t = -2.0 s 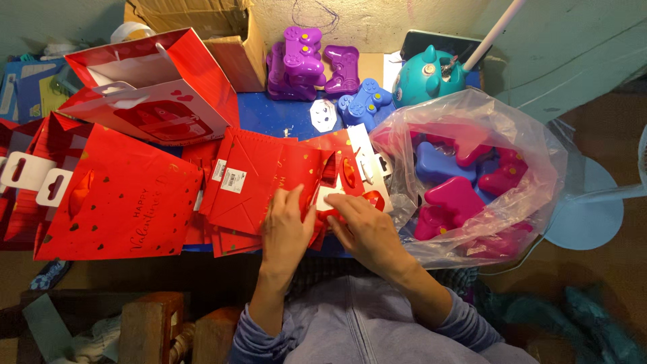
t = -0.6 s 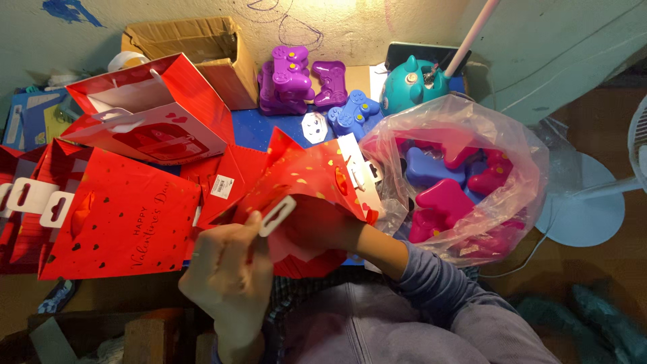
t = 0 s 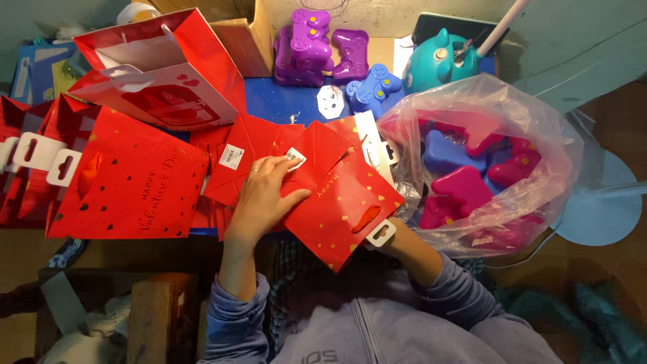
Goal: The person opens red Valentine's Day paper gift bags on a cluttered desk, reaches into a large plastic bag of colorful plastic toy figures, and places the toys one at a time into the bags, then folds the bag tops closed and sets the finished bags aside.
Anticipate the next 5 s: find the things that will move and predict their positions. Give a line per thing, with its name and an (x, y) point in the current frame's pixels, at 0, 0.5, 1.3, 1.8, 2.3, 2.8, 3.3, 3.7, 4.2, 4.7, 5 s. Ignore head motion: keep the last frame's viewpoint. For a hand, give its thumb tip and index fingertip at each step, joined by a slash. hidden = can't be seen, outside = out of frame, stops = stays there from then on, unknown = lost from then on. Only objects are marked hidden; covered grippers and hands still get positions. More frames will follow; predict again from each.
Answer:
red Valentine's gift bag with gold hearts: (332, 197) (335, 196) (312, 173) (277, 176) (287, 171) (280, 167) (281, 166) (282, 166) (298, 164) (295, 168) (302, 153)
pink toy game controller: (462, 189) (462, 189) (462, 189) (462, 189) (462, 189) (462, 189) (456, 178) (462, 163) (424, 189) (323, 163) hidden
left hand: (308, 190)/(297, 157) (314, 196)/(326, 170) (358, 247)/(338, 180) (338, 214)/(324, 150) (245, 161)/(246, 134) (253, 163)/(251, 139) (259, 170)/(256, 144) (264, 173)/(264, 143) (275, 175)/(283, 143) (271, 168)/(272, 140) (304, 176)/(316, 140)
right hand: (342, 217)/(341, 212) (338, 219)/(336, 204) (345, 241)/(329, 209) (303, 224)/(292, 199) (313, 212)/(330, 212) (425, 179)/(433, 159) (438, 195)/(444, 162) (444, 162)/(472, 132) (431, 187)/(421, 148) (305, 210)/(293, 180) (316, 174)/(307, 168)

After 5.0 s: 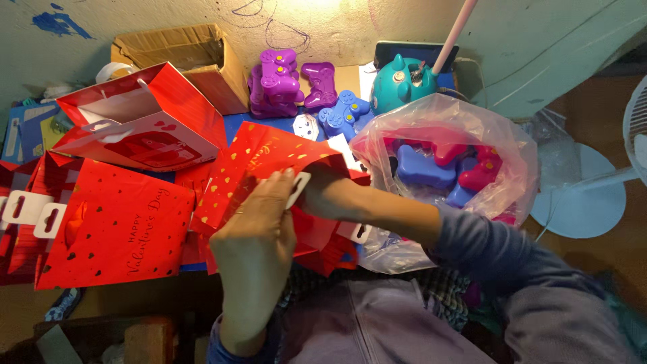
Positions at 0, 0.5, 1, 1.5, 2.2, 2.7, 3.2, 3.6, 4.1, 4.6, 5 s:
red Valentine's gift bag with gold hearts: (273, 182) (265, 183) (272, 211) (261, 201) (274, 200) (270, 190) (267, 231) (290, 231) (282, 210) (273, 210) (263, 200)
blue toy game controller: (425, 167) (425, 167) (425, 167) (425, 167) (425, 167) (425, 167) (425, 167) (425, 167) (416, 166) (409, 170) (321, 193)
left hand: (278, 203)/(284, 168) (237, 188)/(239, 158) (241, 193)/(239, 170) (244, 196)/(246, 168) (258, 215)/(260, 176) (247, 193)/(244, 169) (195, 206)/(184, 181) (207, 184)/(200, 163) (214, 188)/(204, 166) (223, 194)/(200, 163) (263, 230)/(255, 187)
right hand: (299, 198)/(291, 193) (267, 175)/(255, 176) (261, 201)/(249, 193) (294, 177)/(278, 180) (297, 193)/(283, 191) (278, 179)/(269, 175) (298, 314)/(287, 275) (421, 186)/(427, 175) (413, 186)/(416, 152) (404, 204)/(418, 154) (310, 234)/(338, 171)

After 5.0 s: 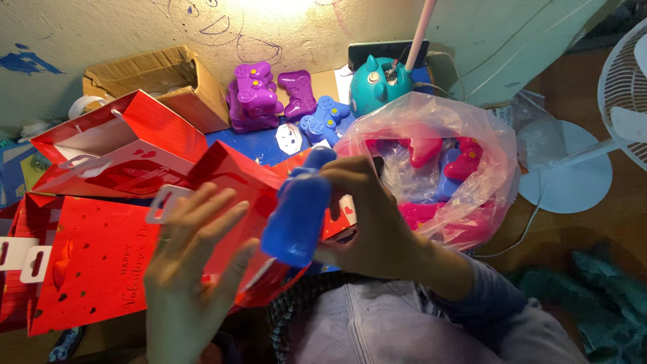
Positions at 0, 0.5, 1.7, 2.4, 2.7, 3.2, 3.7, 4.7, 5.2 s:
red Valentine's gift bag with gold hearts: (238, 217) (238, 217) (217, 238) (237, 241) (240, 229) (239, 226) (237, 233) (248, 252) (258, 257)
blue toy game controller: (298, 210) (231, 210) (244, 234) (266, 244) (264, 245) (259, 245) (259, 245) (259, 245) hidden
left hand: (252, 248)/(239, 207) (255, 261)/(204, 204) (283, 257)/(281, 254) (290, 284)/(284, 287) (277, 265)/(268, 269) (292, 325)/(263, 258) (238, 285)/(204, 264) (244, 281)/(210, 264) (243, 280)/(220, 265)
right hand: (300, 247)/(318, 182) (261, 257)/(250, 205) (300, 245)/(293, 206) (289, 261)/(293, 226) (289, 268)/(288, 217) (313, 260)/(301, 208) (320, 244)/(323, 190) (320, 249)/(313, 234) (332, 240)/(319, 229)

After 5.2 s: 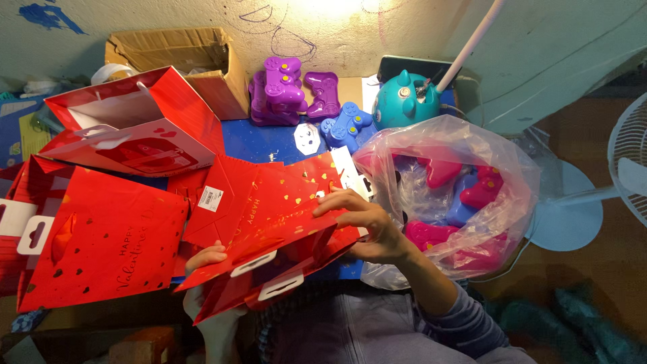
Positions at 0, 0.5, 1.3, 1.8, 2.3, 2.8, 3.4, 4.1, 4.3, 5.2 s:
red Valentine's gift bag with gold hearts: (271, 258) (279, 256) (289, 233) (262, 177) (185, 203) (178, 201) (213, 143) (233, 134) (231, 128) (228, 126)
red and white gift bag: (136, 124) (136, 124) (136, 124) (136, 124) (136, 124) (136, 124) (136, 124) (146, 113) (117, 114) (118, 121)
left hand: (244, 276)/(221, 258) (253, 284)/(206, 261) (265, 254)/(258, 245) (227, 202)/(220, 204) (160, 244)/(150, 248) (195, 240)/(146, 256) (200, 189)/(171, 192) (130, 115)/(136, 94) (157, 118)/(165, 112) (60, 99)/(61, 98)
right hand: (341, 249)/(331, 236) (336, 244)/(337, 217) (334, 238)/(326, 219) (322, 186)/(335, 140) (308, 218)/(300, 194) (279, 272)/(264, 226) (292, 272)/(281, 226) (255, 197)/(268, 140) (248, 157)/(240, 103) (192, 78)/(186, 71)

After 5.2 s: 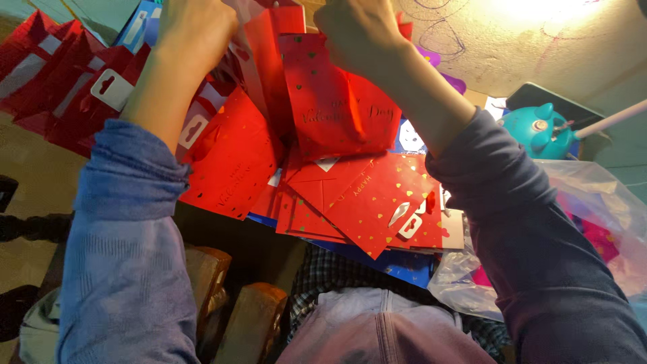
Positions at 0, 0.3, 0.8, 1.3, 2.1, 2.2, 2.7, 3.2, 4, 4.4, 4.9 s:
red Valentine's gift bag with gold hearts: (339, 96) (341, 83) (274, 75) (302, 68) stops
red Valentine's gift bag with gold hearts: (364, 197) (364, 197) (364, 197) (364, 197) (361, 179) (363, 179) (363, 181) (365, 180) (414, 180) (436, 183) (430, 182)
red and white gift bag: (258, 56) (241, 45) (177, 9) (216, 19) (311, 41) stops
left hand: (222, 19)/(223, 18) (195, 23)/(199, 27) (182, 30)/(186, 34) (206, 77)/(183, 43) (382, 238)/(375, 202) (382, 239)/(376, 202) (376, 235)/(373, 206) (365, 223)/(371, 203) (342, 198)/(363, 166) (358, 204)/(364, 185) (358, 206)/(360, 185)
right hand: (338, 39)/(336, 32) (339, 34)/(338, 29) (261, 44)/(262, 42) (289, 96)/(293, 52) (394, 245)/(399, 228) (395, 243)/(398, 227) (399, 244)/(404, 220) (375, 245)/(374, 230) (382, 251)/(379, 239) (495, 226)/(515, 205) (501, 219)/(531, 196)

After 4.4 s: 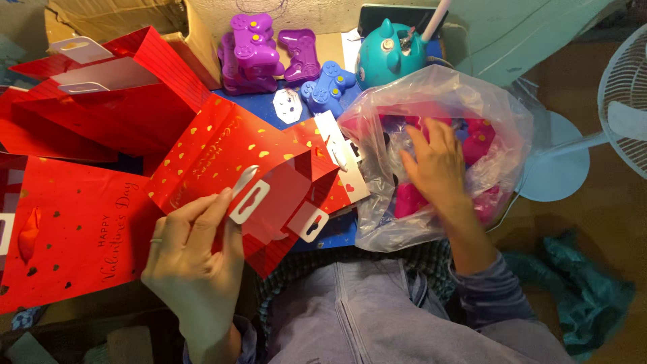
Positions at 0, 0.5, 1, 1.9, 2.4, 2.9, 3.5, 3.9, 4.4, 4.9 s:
red Valentine's gift bag with gold hearts: (248, 177) (244, 177) (249, 178) (242, 176) (239, 174) (248, 176) (249, 167) (256, 164) (271, 194) (288, 194)
pink toy game controller: (430, 119) (430, 126) (389, 156) (346, 164) (372, 146) (408, 195) hidden hidden hidden hidden
left hand: (234, 213)/(224, 194) (235, 214)/(222, 196) (243, 216)/(228, 196) (270, 228)/(266, 200) (231, 203)/(221, 182) (201, 190)/(187, 173) (268, 186)/(260, 157) (281, 194)/(276, 167) (192, 193)/(180, 171) (227, 200)/(220, 178)
right hand: (402, 154)/(409, 127) (410, 143)/(423, 110) (408, 156)/(405, 138) (350, 194)/(361, 148) (376, 182)/(392, 133) (360, 238)/(381, 167) (302, 158)/(294, 147) (284, 166)/(276, 152) (268, 174)/(260, 156) (303, 205)/(287, 197)

